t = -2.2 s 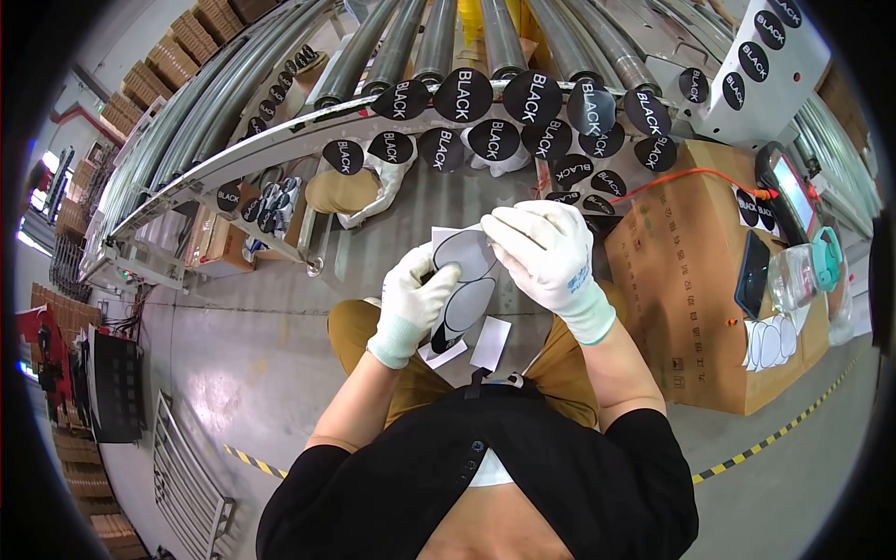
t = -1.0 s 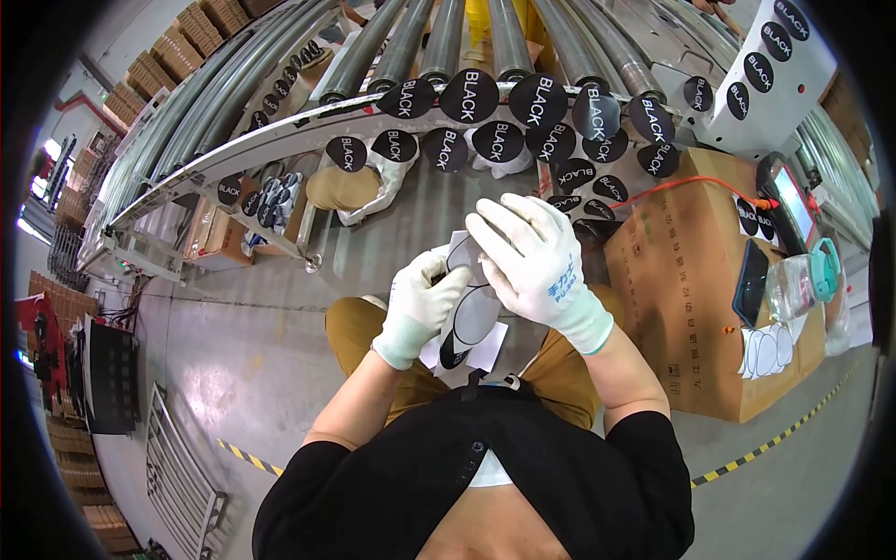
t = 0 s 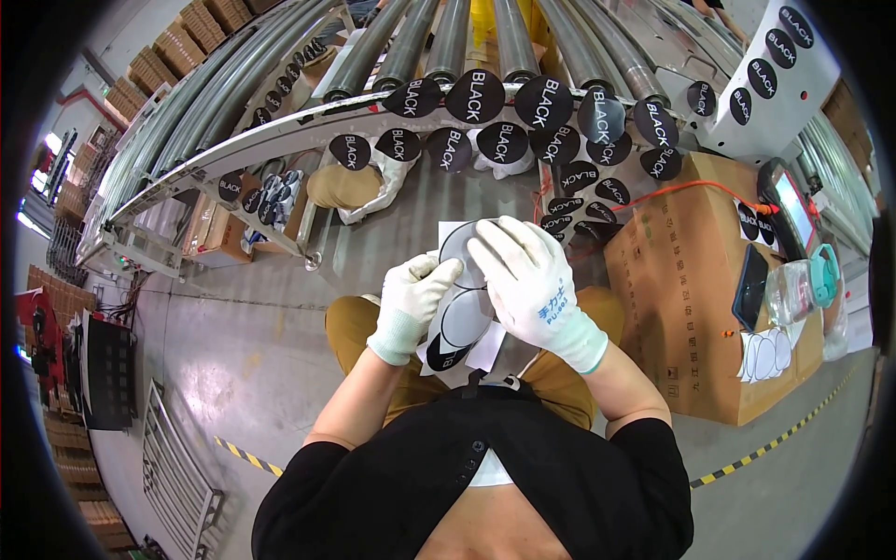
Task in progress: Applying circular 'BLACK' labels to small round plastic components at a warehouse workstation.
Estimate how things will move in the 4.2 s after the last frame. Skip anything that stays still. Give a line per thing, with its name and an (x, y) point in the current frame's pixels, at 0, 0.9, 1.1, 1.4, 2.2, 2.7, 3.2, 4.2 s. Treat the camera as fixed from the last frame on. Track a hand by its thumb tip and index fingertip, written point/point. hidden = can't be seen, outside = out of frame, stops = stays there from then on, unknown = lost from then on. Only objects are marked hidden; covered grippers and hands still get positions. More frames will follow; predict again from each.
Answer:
stack of BLACK label sheets: (454, 319) (457, 336) (449, 329) (450, 326) (440, 350) (374, 344) (351, 307) (426, 212)
empty white backing sheet: (466, 287) (467, 300) (463, 304) (471, 310) (446, 313) (362, 320) (350, 308) (468, 249)
left hand: (458, 269)/(462, 262) (454, 264)/(466, 266) (460, 271)/(464, 268) (464, 281)/(468, 271) (435, 287)/(439, 289) (355, 318)/(362, 316) (330, 295)/(342, 292) (455, 254)/(450, 253)
right hand: (499, 276)/(485, 239) (494, 277)/(482, 251) (493, 261)/(488, 247) (489, 249)/(479, 254) (479, 287)/(459, 267) (466, 334)/(470, 332) (466, 368)/(453, 355) (521, 264)/(516, 237)

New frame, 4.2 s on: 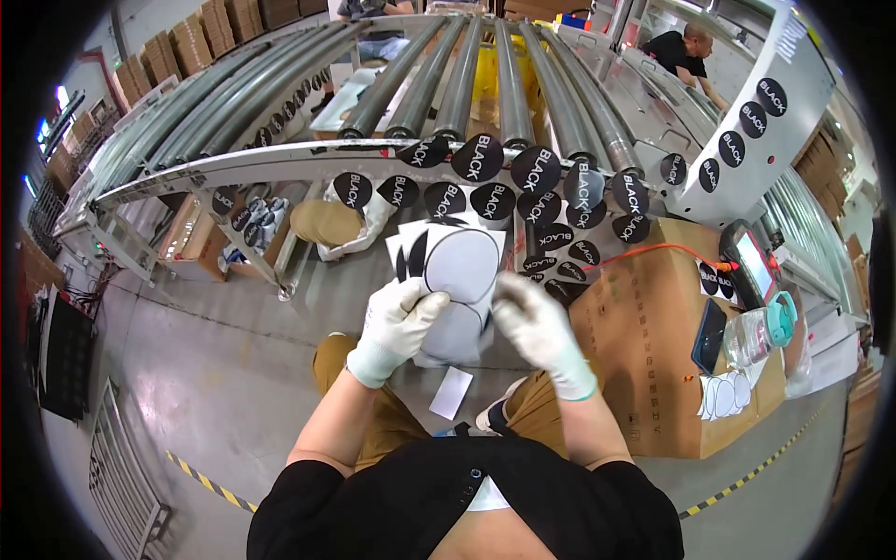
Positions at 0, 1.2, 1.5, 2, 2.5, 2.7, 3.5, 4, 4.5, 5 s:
stack of BLACK label sheets: (427, 259) (397, 249) (395, 256) (465, 363) (496, 346) (506, 342) (379, 349) (369, 357) (321, 311) (336, 334)
empty white backing sheet: (458, 297) (440, 264) (447, 290) (571, 322) (725, 397) stops
round BLACK sticker: hidden hidden hidden hidden (531, 316) (538, 317) (365, 329) (336, 336) (333, 208) (377, 150)
round BLACK sticker: hidden hidden hidden hidden (553, 379) (551, 375) (349, 382) (331, 386) (289, 319) (321, 358)
empty white backing sheet: hidden hidden hidden hidden (498, 343) (510, 344) (381, 355) (362, 357) (319, 305) (338, 334)
left hand: (450, 299)/(443, 299) (424, 295)/(418, 287) (421, 301)/(417, 293) (464, 338)/(467, 338) (502, 332)/(502, 333) (505, 338)/(498, 346) (350, 297)/(366, 290) (330, 311)/(344, 304) (299, 301)/(309, 295) (302, 315)/(318, 305)
right hand: (505, 313)/(502, 290) (469, 269)/(468, 225) (474, 283)/(484, 276) (611, 286)/(622, 275) (761, 377)/(772, 375) (631, 317)/(642, 297) (373, 308)/(358, 286) (346, 317)/(336, 305) (360, 211)/(362, 210) (403, 144)/(388, 155)

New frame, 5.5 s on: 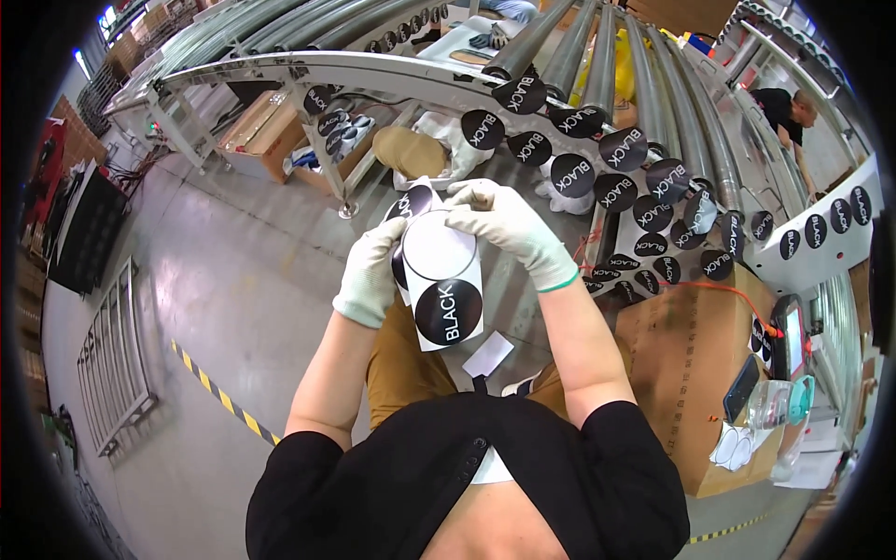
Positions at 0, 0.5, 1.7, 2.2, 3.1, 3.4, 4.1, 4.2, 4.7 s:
stack of BLACK label sheets: (420, 252) (452, 269) (408, 253) (393, 245) (570, 319) (587, 332) (528, 277) (478, 263) (450, 255)
round BLACK sticker: (448, 311) (460, 283) (406, 261) (470, 83) (466, 72) stops
empty white backing sheet: (442, 277) (461, 244) (413, 217) (386, 229) (646, 324) (745, 439) (735, 447) stops
left hand: (403, 220)/(416, 216) (428, 240)/(440, 238) (388, 224)/(399, 218) (361, 234)/(373, 229) (563, 302)/(564, 311) (584, 316)/(585, 322) (519, 274)/(528, 255) (476, 259)/(481, 242) (462, 264)/(466, 252)
right hand: (453, 208)/(449, 207) (479, 191)/(488, 168) (432, 227)/(427, 220) (481, 85)/(470, 93) (669, 326)/(674, 316) (749, 438)/(751, 451) (548, 308)/(551, 301) (516, 327)/(521, 324) (459, 377)/(455, 388)

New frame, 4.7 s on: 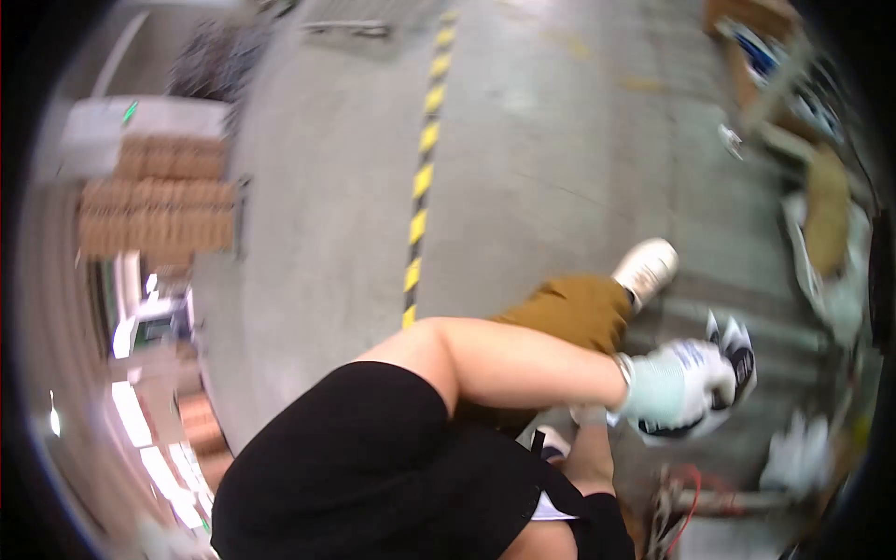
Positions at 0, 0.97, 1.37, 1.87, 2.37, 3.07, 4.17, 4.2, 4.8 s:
stack of BLACK label sheets: (714, 375) (739, 329) (719, 424) (611, 529) outside (544, 543) outside outside (577, 511)
white-backed label sheet: (620, 388) (656, 396) (667, 510) hidden hidden hidden hidden hidden hidden
round BLACK sticker: hidden hidden hidden (639, 557) outside outside outside outside outside
round BLACK sticker: hidden hidden hidden (567, 511) (531, 548) (491, 519) outside outside outside
empty white backing sheet: hidden hidden hidden (610, 524) outside (531, 543) outside outside outside
left hand: (699, 404)/(718, 403) (748, 333)/(762, 331) (721, 407)/(741, 415) (602, 528)/(630, 547) (579, 548)/outside outside/(691, 543) outside outside (685, 506)/(682, 522)
right hand: (578, 349)/(565, 345) (642, 414)/(649, 404) (642, 514)/(670, 504) (593, 544)/(631, 527) outside outside unknown

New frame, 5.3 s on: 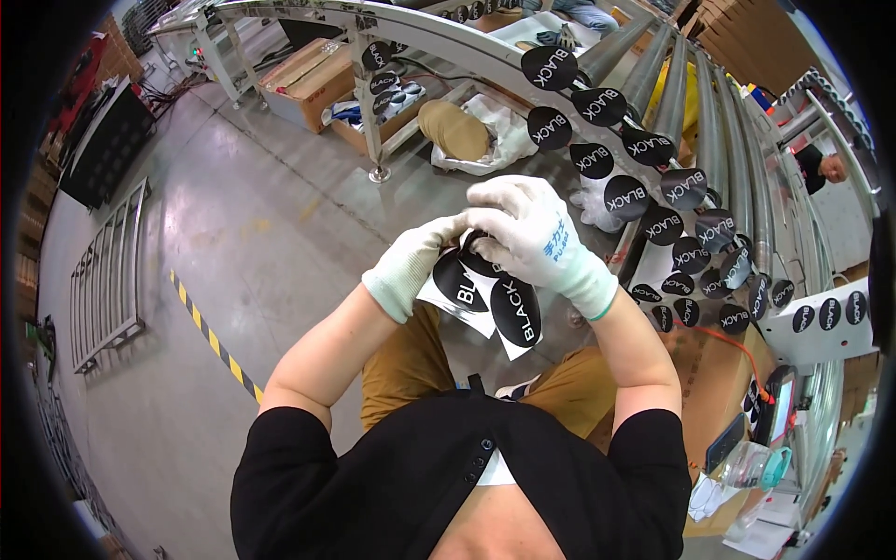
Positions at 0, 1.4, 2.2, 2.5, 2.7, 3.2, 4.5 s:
stack of BLACK label sheets: (465, 280) (453, 240) (463, 208) (465, 211) (462, 212) (444, 185) (444, 186)
round BLACK sticker: (484, 249) (471, 144) (429, 55) (422, 51) stops
round BLACK sticker: (515, 311) hidden (485, 234) (490, 238) (486, 239) (456, 219) (443, 179)
empty white backing sheet: (504, 281) (457, 235) (480, 215) (485, 219) (481, 221) (456, 198) (439, 159)
left hand: (462, 220)/(476, 225) (434, 227)/(443, 230) (451, 185)/(459, 190) (456, 188)/(460, 196) (452, 189)/(457, 196) (429, 157)/(437, 167) (430, 160)/(442, 161)
right hand: (485, 241)/(476, 223) (482, 141)/(489, 138) (445, 49)/(433, 54) (435, 44)/(426, 48) (438, 45)/(424, 54) (458, 157)/(460, 162) (439, 170)/(437, 157)

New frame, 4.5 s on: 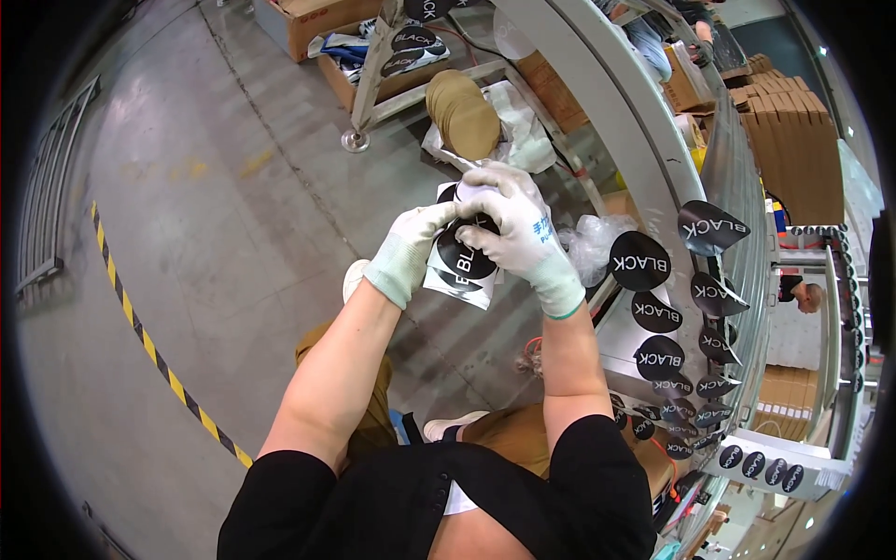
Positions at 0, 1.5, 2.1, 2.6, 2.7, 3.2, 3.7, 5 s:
stack of BLACK label sheets: (463, 252) (450, 231) (460, 235) (469, 238) (469, 239) (501, 262) (540, 443) (563, 478)
round BLACK sticker: (468, 245) (573, 140) (582, 122) (581, 122) (579, 121) hidden hidden hidden
empty white backing sheet: (472, 210) (459, 212) (471, 213) (480, 216) (479, 218) (510, 274) (585, 481) hidden
left hand: (456, 205)/(471, 209) (427, 203)/(431, 211) (443, 204)/(446, 212) (452, 205)/(455, 212) (450, 207)/(454, 214) (519, 251)/(513, 259) (554, 430)/(546, 432) (582, 470)/(569, 469)
right hand: (468, 231)/(472, 211) (567, 144)/(554, 137) (602, 100)/(542, 84) (599, 95)/(529, 86) (603, 97)/(529, 87) (574, 264)/(551, 252) (590, 488)/(595, 479) outside

